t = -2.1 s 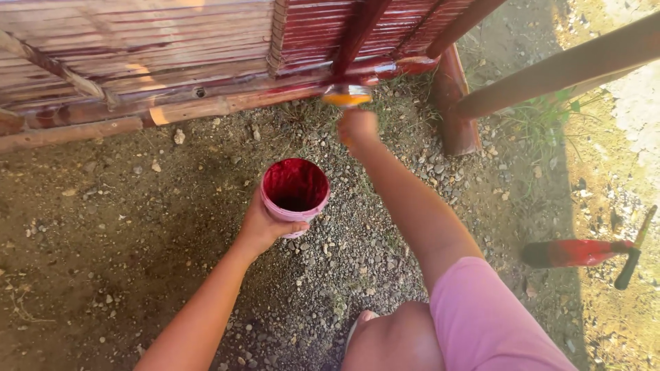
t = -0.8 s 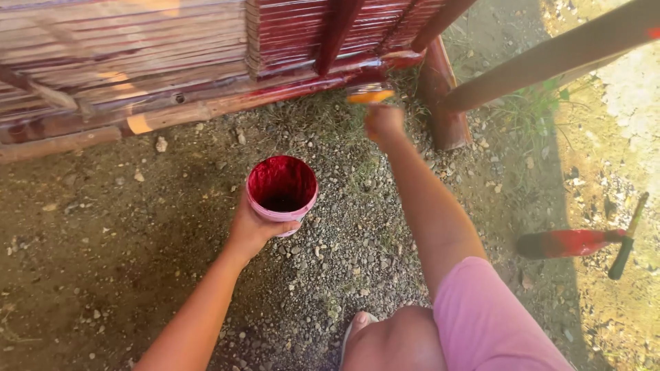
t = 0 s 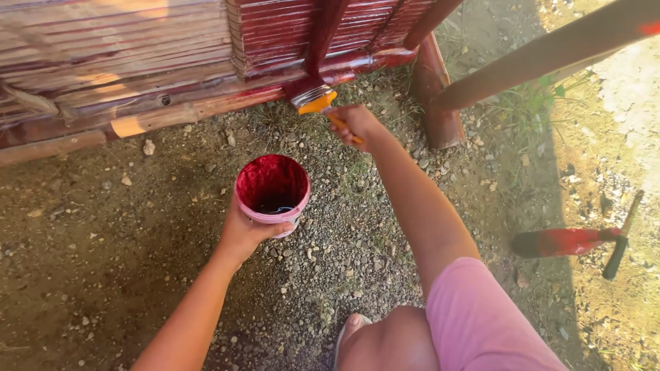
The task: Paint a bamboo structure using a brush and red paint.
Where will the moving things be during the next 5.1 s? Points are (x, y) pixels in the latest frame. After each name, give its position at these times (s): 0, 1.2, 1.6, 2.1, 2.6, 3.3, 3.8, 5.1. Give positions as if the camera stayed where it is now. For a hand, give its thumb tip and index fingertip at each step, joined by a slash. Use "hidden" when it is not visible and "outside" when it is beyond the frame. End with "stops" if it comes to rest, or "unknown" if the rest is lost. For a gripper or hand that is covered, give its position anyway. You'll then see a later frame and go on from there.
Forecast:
pink paint cup: (272, 194) (219, 156) (163, 164) (195, 169) (183, 181) (145, 144) (108, 107) (123, 106)
orange-handled paintbrush: (319, 104) (278, 100) (294, 116) (219, 172) (215, 185) (284, 158) (258, 173) (263, 157)
left hand: (292, 228)/(261, 176) (231, 206)/(192, 125) (173, 203)/(123, 125) (213, 211)/(192, 131) (203, 227)/(169, 145) (155, 185)/(108, 104) (133, 152)/(114, 82) (152, 163)/(66, 63)
right hand: (335, 112)/(322, 113) (288, 103)/(284, 107) (324, 116)/(312, 121) (236, 176)/(234, 180) (243, 198)/(236, 180) (320, 157)/(314, 162) (290, 167)/(285, 186) (295, 160)/(286, 173)

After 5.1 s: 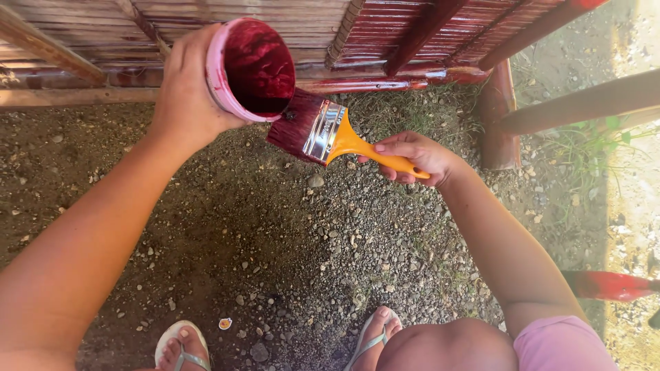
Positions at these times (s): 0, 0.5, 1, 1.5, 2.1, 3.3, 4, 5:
pink paint cup: (247, 72) (248, 103) (251, 111) (259, 115) (265, 117) (264, 99) (263, 100) (264, 116)
orange-handled paintbrush: (346, 139) (354, 132) (389, 97) outside outside outside (341, 27) outside
left hand: (255, 126)/(217, 28) (260, 150)/(234, 76) (259, 156)/(241, 84) (265, 158)/(253, 88) (268, 162)/(262, 91) (273, 147)/(255, 70) (269, 150)/(250, 81) (272, 160)/(259, 91)
right hand: (377, 147)/(363, 158) (380, 144)/(370, 152) (403, 126)/(401, 112) (423, 28)/outside (424, 33)/outside (362, 33)/outside (339, 64)/(349, 29) (398, 16)/outside

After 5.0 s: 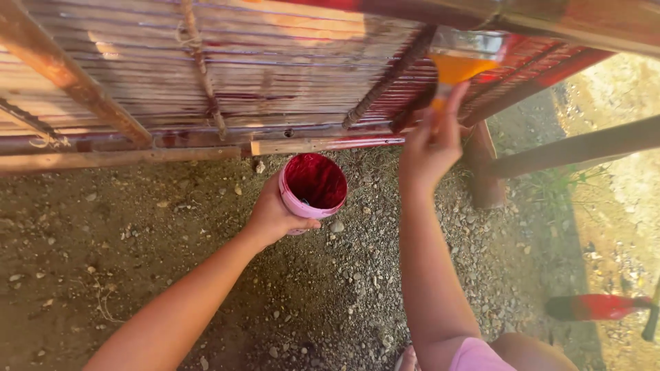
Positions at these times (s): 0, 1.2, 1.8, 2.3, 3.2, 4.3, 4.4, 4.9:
pink paint cup: (311, 190) (320, 187) (320, 188) (324, 194) (325, 191) (273, 161) (266, 158) (267, 172)
orange-handled paintbrush: (459, 68) (433, 81) (406, 90) (424, 91) (388, 109) (372, 149) (374, 168) (323, 184)
left hand: (321, 228)/(304, 168) (327, 225)/(312, 169) (328, 226)/(313, 166) (330, 232)/(317, 172) (331, 231)/(318, 174) (274, 186)/(253, 129) (270, 187)/(246, 127) (270, 208)/(258, 136)
right hand: (428, 113)/(461, 84) (413, 124)/(441, 95) (405, 121)/(415, 98) (428, 124)/(433, 101) (390, 138)/(395, 115) (393, 159)/(386, 145) (400, 175)/(387, 159) (351, 192)/(334, 181)

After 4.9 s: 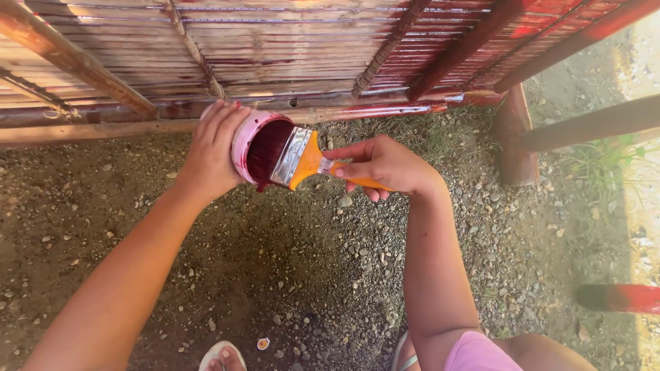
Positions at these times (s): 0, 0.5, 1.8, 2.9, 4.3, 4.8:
pink paint cup: (258, 146) (232, 106) (223, 104) (271, 127) (280, 154) (293, 162)
orange-handled paintbrush: (310, 162) (320, 173) (327, 160) (436, 24) (364, 66) (380, 20)
left hand: (263, 184)/(246, 107) (228, 133)/(249, 92) (234, 142)/(235, 78) (280, 172)/(255, 103) (285, 197)/(268, 129) (294, 205)/(281, 139)
right hand: (339, 172)/(325, 158) (350, 185)/(334, 169) (362, 179)/(345, 157) (428, 79)/(445, 49) (371, 91)/(365, 102) (379, 73)/(388, 39)

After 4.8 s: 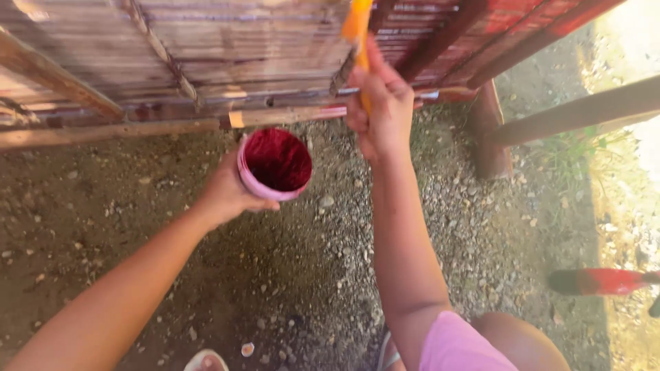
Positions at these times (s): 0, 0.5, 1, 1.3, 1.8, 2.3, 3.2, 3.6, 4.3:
orange-handled paintbrush: (358, 18) (387, 3) (414, 3) (424, 22) (338, 25) (349, 66) (374, 66) (382, 61) (370, 64)
left hand: (278, 209)/(261, 142) (284, 217)/(271, 145) (276, 215)/(261, 146) (276, 222)/(258, 148) (275, 219)/(257, 145) (277, 218)/(259, 142) (285, 214)/(269, 142) (289, 217)/(273, 142) (283, 220)/(268, 144)
right hand: (359, 72)/(367, 36) (397, 55)/(400, 25) (412, 53)/(421, 19) (405, 65)/(425, 36) (361, 70)/(361, 37) (344, 107)/(345, 85) (367, 103)/(378, 73) (379, 98)/(395, 79) (359, 97)/(376, 76)

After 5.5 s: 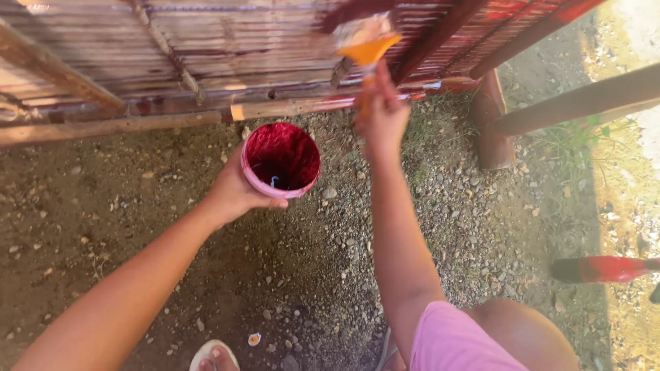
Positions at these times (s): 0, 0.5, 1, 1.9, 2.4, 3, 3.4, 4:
pink paint cup: (280, 161) (272, 170) (277, 172) (286, 175) (288, 168) (277, 168) (270, 170) (259, 165)
orange-handled paintbrush: (367, 50) (302, 61) (398, 56) (346, 25) (394, 54) (302, 49) (392, 47) (374, 73)
left hand: (285, 207)/(266, 138) (278, 216)/(263, 144) (285, 220)/(269, 143) (289, 221)/(279, 149) (293, 215)/(281, 143) (285, 216)/(270, 142) (277, 218)/(258, 145) (268, 213)/(245, 140)
right hand: (369, 87)/(365, 77) (332, 86)/(326, 64) (385, 91)/(398, 75) (365, 62)/(367, 34) (378, 84)/(392, 65) (328, 89)/(321, 63) (379, 80)/(392, 58) (374, 100)/(379, 85)

